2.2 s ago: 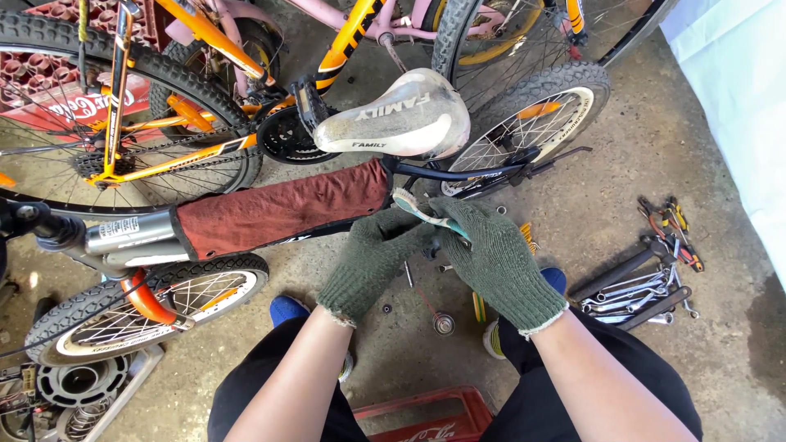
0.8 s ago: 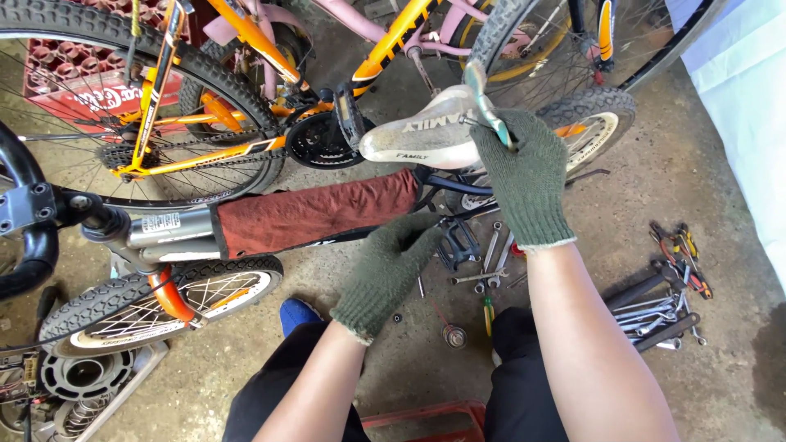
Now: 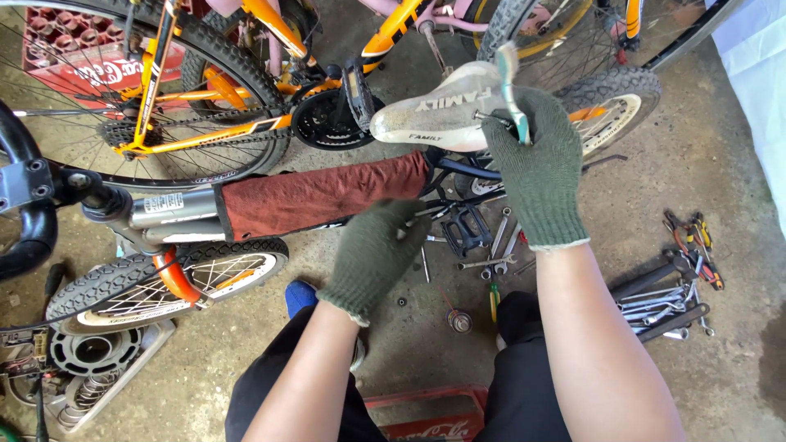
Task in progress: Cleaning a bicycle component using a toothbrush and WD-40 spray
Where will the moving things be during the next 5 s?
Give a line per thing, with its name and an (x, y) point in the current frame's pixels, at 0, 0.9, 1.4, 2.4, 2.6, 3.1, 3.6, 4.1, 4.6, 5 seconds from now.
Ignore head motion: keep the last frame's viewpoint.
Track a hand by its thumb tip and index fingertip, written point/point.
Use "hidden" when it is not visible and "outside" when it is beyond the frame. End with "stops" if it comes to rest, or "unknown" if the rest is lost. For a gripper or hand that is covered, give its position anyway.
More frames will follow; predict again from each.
white and teal toothbrush: (515, 104) (487, 184) (499, 178) (507, 163) (505, 165) (505, 168) (499, 189) (498, 171) stops
left hand: (427, 226)/(426, 208) (459, 206)/(454, 200) (464, 202)/(456, 190) (454, 207)/(450, 197) (455, 208)/(452, 197) (453, 205)/(449, 191) (445, 215)/(443, 196) stops
right hand: (488, 119)/(509, 93) (455, 198)/(457, 188) (466, 184)/(468, 186) (458, 158)/(459, 160) (457, 157)/(458, 160) (475, 162)/(469, 162) (480, 189)/(475, 186) (456, 161)/(463, 155) (449, 160)/(457, 153) (447, 168)/(456, 160)

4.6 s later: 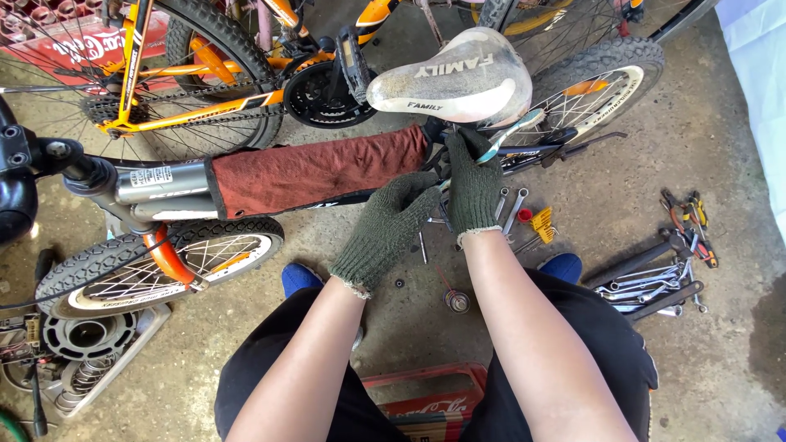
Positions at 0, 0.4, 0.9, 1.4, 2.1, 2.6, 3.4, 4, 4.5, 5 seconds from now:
white and teal toothbrush: (497, 144) (493, 149) (496, 143) (492, 145) (405, 194) (356, 204) (327, 205) (314, 204) (314, 198) (320, 198)
left hand: (439, 189)/(437, 175) (441, 187)/(441, 173) (439, 191)/(438, 177) (436, 192)/(438, 177) (404, 204)/(408, 180) (362, 201)/(350, 153) (332, 206)/(306, 153) (317, 207)/(297, 160) (322, 194)/(306, 155) (320, 196)/(303, 150)
right hand: (447, 135)/(456, 127) (445, 144)/(455, 135) (456, 137)/(461, 130) (455, 137)/(463, 129) (372, 214)/(387, 194) (409, 260)/(409, 253) (398, 257)/(403, 254) (371, 260)/(376, 255) (367, 251)/(372, 247) (377, 253)/(376, 250)

